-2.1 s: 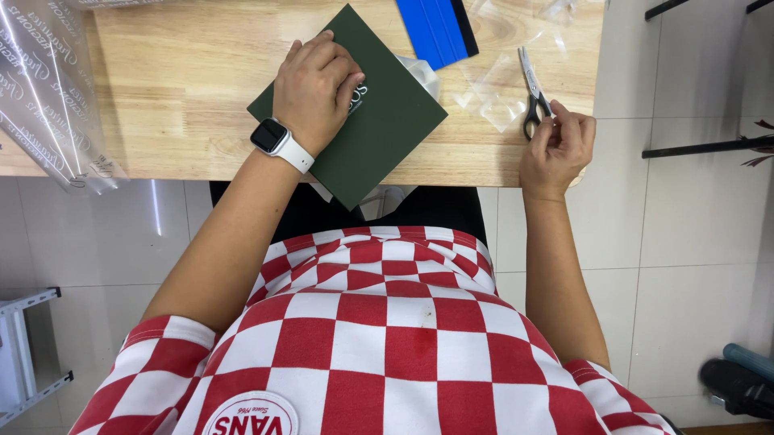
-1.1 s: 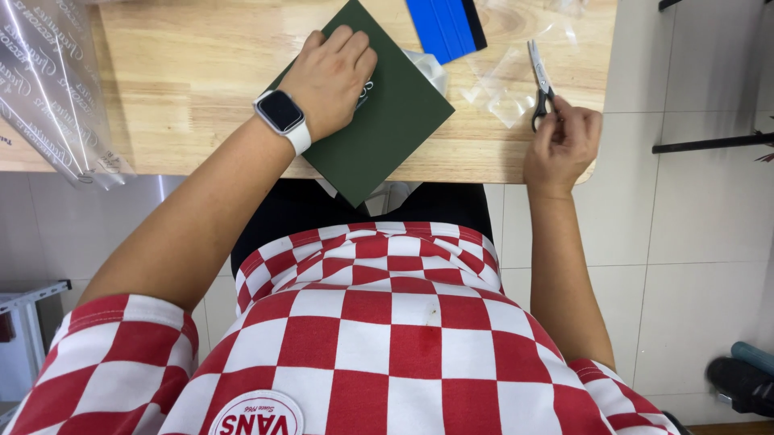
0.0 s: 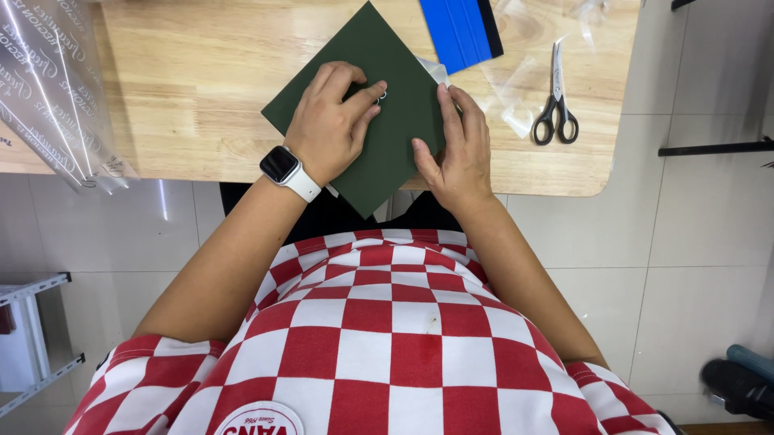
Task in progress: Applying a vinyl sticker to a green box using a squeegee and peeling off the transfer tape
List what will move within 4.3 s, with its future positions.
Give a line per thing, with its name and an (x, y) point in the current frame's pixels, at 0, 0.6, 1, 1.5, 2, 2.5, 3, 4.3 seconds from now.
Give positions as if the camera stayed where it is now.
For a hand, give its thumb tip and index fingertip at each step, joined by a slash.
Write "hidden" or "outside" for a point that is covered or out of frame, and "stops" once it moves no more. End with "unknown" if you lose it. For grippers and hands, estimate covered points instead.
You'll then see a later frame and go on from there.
left hand: (374, 101)/(383, 82) (374, 101)/(377, 94) (373, 102)/(381, 85) (373, 100)/(376, 95) (371, 99)/(369, 101) (376, 84)/(375, 85) (368, 91)/(379, 76) (379, 78)/(373, 78)

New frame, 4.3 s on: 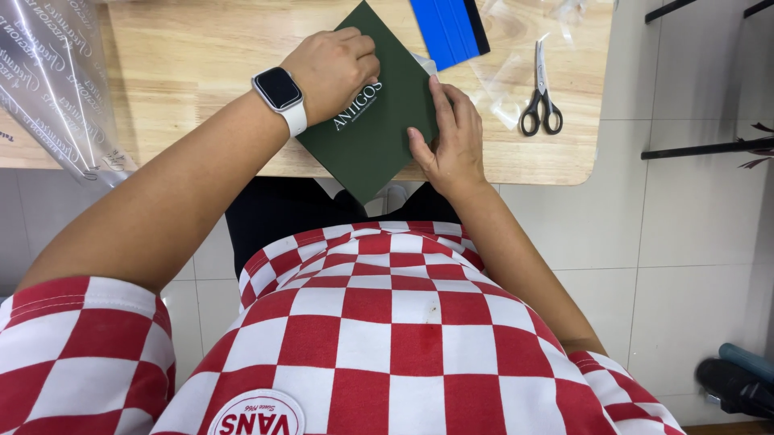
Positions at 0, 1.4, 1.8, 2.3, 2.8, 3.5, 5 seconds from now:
dark green box with white ANTIGOS lettering: (364, 103) (364, 103) (363, 105) (361, 107) (386, 139) (399, 160) (396, 162)
left hand: (373, 72)/(367, 73) (369, 77)/(375, 72) (374, 82)/(374, 75) (370, 87)/(369, 80) (384, 166)/(340, 74) (401, 195)/(365, 102) (401, 194)/(362, 104)
right hand: (412, 127)/(434, 79) (411, 129)/(435, 80) (411, 130)/(433, 81) (411, 131)/(431, 81) (436, 115)/(430, 86) (403, 141)/(403, 141) (398, 143)/(399, 139)

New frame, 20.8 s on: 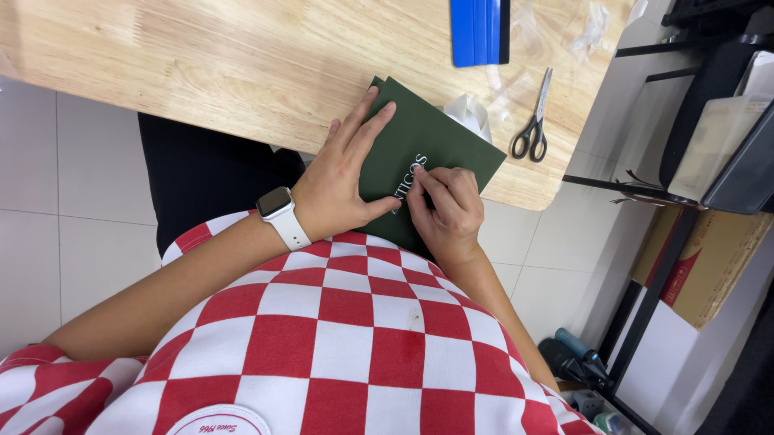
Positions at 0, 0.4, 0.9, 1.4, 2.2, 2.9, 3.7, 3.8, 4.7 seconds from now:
left hand: (398, 205)/(397, 104) (398, 205)/(397, 103) (399, 206)/(398, 104) (420, 157)/(441, 119) (430, 153)/(439, 120) (432, 154)/(436, 111) (450, 85)/(415, 87) (452, 107)/(431, 85) (447, 142)/(415, 106)

